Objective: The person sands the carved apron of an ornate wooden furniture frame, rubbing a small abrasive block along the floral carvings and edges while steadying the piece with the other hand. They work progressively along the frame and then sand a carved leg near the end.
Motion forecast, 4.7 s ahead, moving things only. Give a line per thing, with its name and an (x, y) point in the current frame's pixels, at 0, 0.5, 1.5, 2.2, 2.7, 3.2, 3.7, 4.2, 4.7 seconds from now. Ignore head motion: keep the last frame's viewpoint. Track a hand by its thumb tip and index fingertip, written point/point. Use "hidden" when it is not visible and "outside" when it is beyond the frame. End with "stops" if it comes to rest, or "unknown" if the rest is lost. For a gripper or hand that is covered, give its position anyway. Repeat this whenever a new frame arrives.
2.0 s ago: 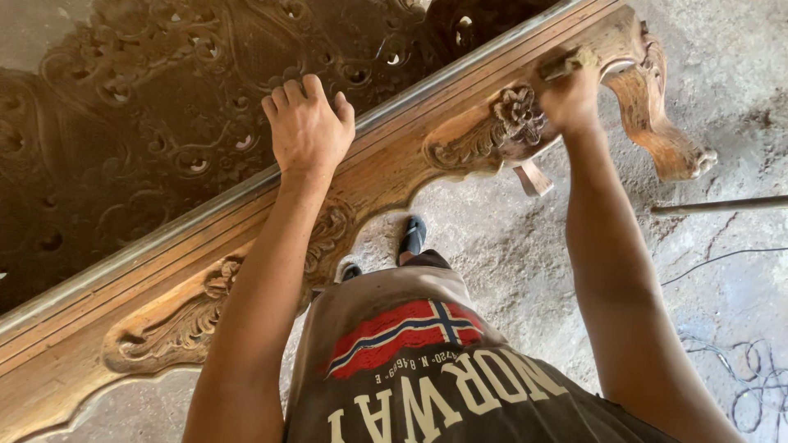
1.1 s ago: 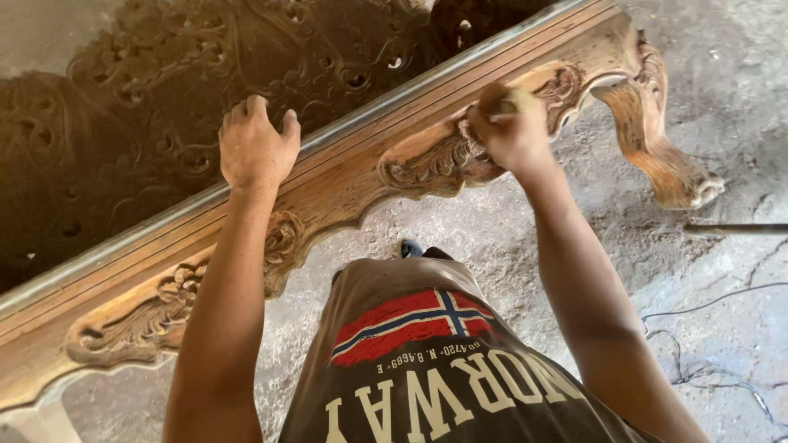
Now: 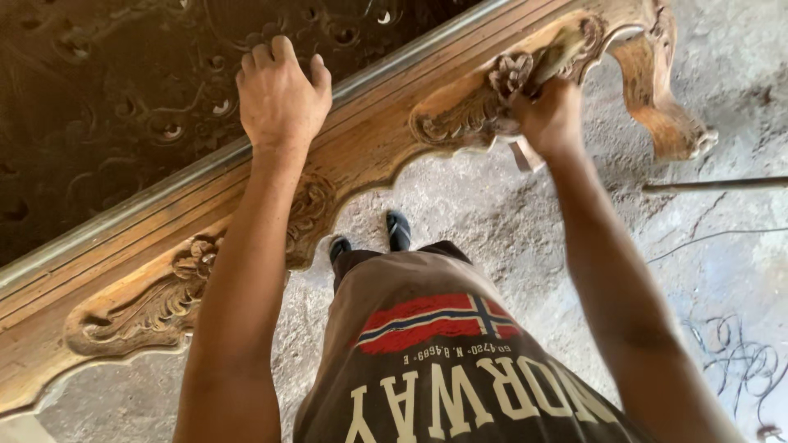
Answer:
wooden-handled scraping chisel: (550, 64) (516, 79) (527, 67) (483, 74) (450, 74) (476, 106) (493, 162) (472, 153) (502, 80)
left hand: (315, 59)/(280, 52) (319, 58)/(286, 53) (309, 55)/(275, 43) (307, 103)/(262, 90) (311, 101)/(274, 91) stops
right hand: (516, 102)/(511, 105) (492, 103)/(493, 116) (486, 81)/(487, 82) (471, 79)/(470, 83) (439, 90)/(451, 94) (449, 143)/(466, 137) (458, 185)/(475, 179) (455, 169)/(465, 158) (475, 80)/(478, 94)

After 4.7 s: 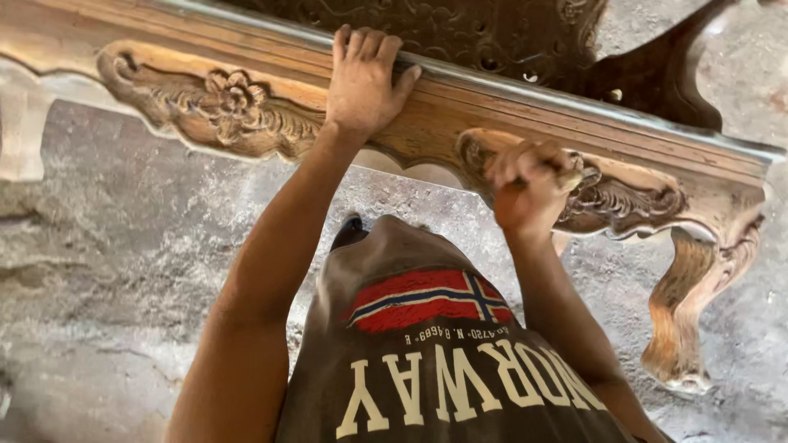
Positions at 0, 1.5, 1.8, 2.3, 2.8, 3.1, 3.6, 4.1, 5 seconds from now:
wooden-handled scraping chisel: (557, 174) (520, 189) (505, 191) (604, 202) (636, 255) (695, 229) (720, 242) (683, 194) (587, 179)
left hand: (416, 70)/(395, 42) (416, 75)/(393, 43) (419, 77)/(395, 41) (417, 77)/(394, 43) (406, 77)/(388, 41) (437, 67)/(386, 58) (463, 45)/(425, 50) (467, 48)/(426, 66) (473, 49)/(432, 67)
right hand: (536, 155)/(529, 167) (491, 170)/(499, 178) (495, 157)/(500, 172) (546, 194)/(551, 204) (613, 226)/(625, 223) (673, 218)/(672, 217) (689, 214)/(699, 215) (678, 194)/(684, 201) (613, 159)/(609, 165)

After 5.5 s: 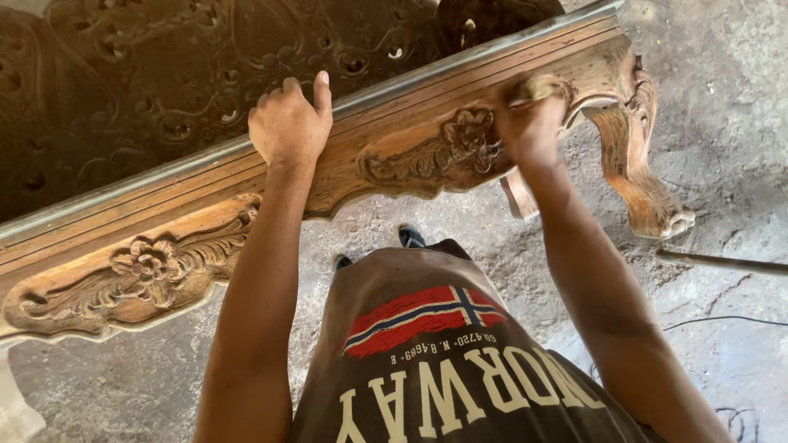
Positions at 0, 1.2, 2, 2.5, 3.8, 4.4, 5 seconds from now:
wooden-handled scraping chisel: (529, 91) (548, 105) (538, 117) (534, 116) (572, 118) (561, 142) (563, 171)
left hand: (321, 75)/(298, 107) (321, 76)/(299, 105) (322, 74)/(302, 101) (319, 77)/(301, 106) (312, 78)/(296, 108) (307, 80)/(288, 104) (301, 85)/(284, 102)
right hand: (489, 89)/(487, 94) (525, 128)/(525, 128) (518, 133)/(517, 138) (520, 128)/(522, 132) (552, 111)/(534, 126) (530, 146)/(544, 132) (531, 158)/(535, 164)

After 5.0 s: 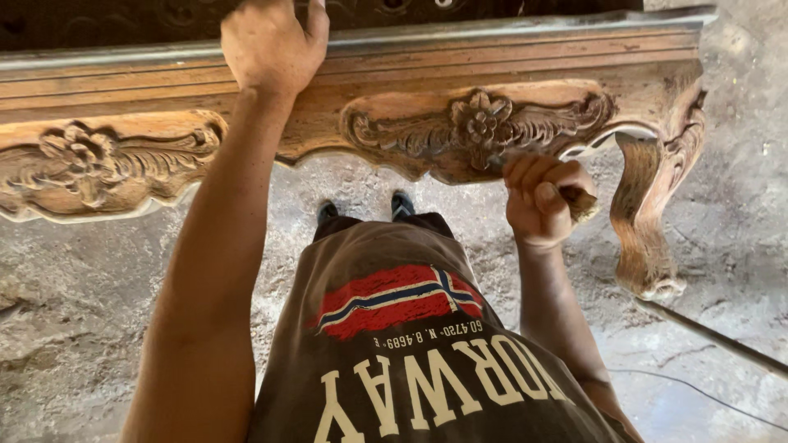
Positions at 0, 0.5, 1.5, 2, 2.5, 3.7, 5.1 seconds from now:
wooden-handled scraping chisel: (566, 196) (563, 175) (588, 167) (524, 108) (551, 104) (495, 113) (513, 151)
right hand: (537, 170)/(539, 178) (535, 165)/(539, 174) (549, 158)/(559, 162) (512, 119)/(508, 120) (504, 99)/(509, 105) (546, 100)/(523, 109) (498, 163)/(501, 168)

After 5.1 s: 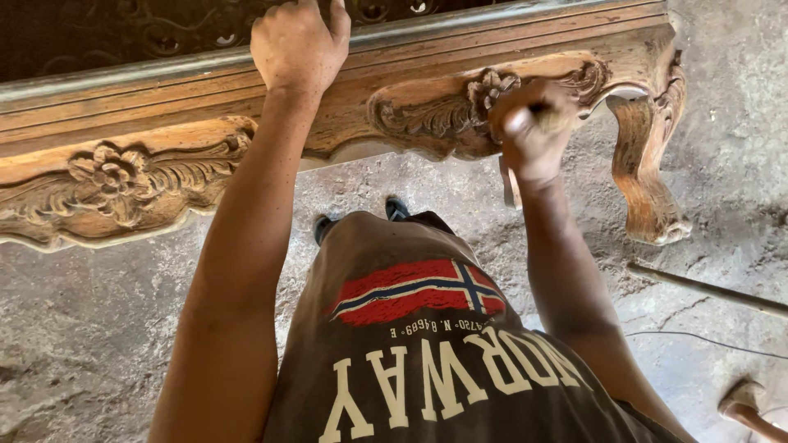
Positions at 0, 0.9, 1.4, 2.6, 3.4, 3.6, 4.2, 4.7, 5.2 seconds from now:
wooden-handled scraping chisel: (539, 117) (566, 138) (507, 132) (494, 173) (650, 133) (643, 72) (568, 107) (592, 77) (564, 92)
left hand: (336, 1)/(310, 26) outside/(301, 22) outside/(297, 16) (474, 161)/(481, 153) (437, 113)/(439, 80) (436, 111)/(435, 75) (443, 120)/(443, 88) stops
right hand: (527, 129)/(528, 136) (528, 132)/(532, 145) (496, 158)/(505, 156) (487, 173)/(490, 146) (590, 114)/(600, 111) (611, 84)/(614, 91) (565, 90)/(564, 93) (576, 79)/(571, 90) (568, 85)/(564, 97)

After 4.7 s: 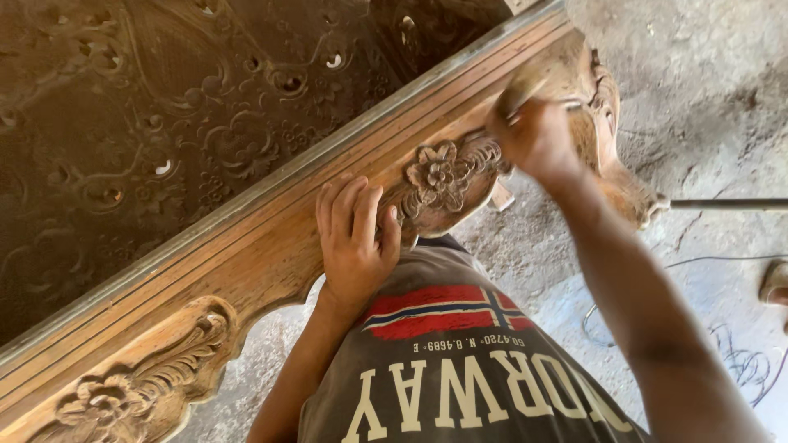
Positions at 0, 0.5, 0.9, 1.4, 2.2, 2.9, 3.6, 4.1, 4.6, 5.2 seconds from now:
wooden-handled scraping chisel: (517, 98) (496, 117) (546, 80) (536, 107) (530, 72) (495, 72) (455, 88) (519, 42) (540, 67) (558, 75)
left hand: (388, 209)/(376, 185) (391, 207)/(377, 185) (388, 207)/(376, 186) (390, 207)/(377, 186) (375, 197)/(355, 179) (317, 140)/(230, 148) (314, 147)/(233, 154) (312, 145)/(234, 155) (311, 148)/(240, 159) (324, 154)/(258, 158)
right hand: (503, 105)/(502, 115) (497, 111)/(498, 120) (503, 111)/(501, 117) (499, 110)/(503, 105) (520, 72)/(521, 60) (475, 22)/(496, 41) (460, 31)/(479, 47) (493, 10)/(513, 27) (549, 20)/(560, 46) (595, 68)/(586, 80)

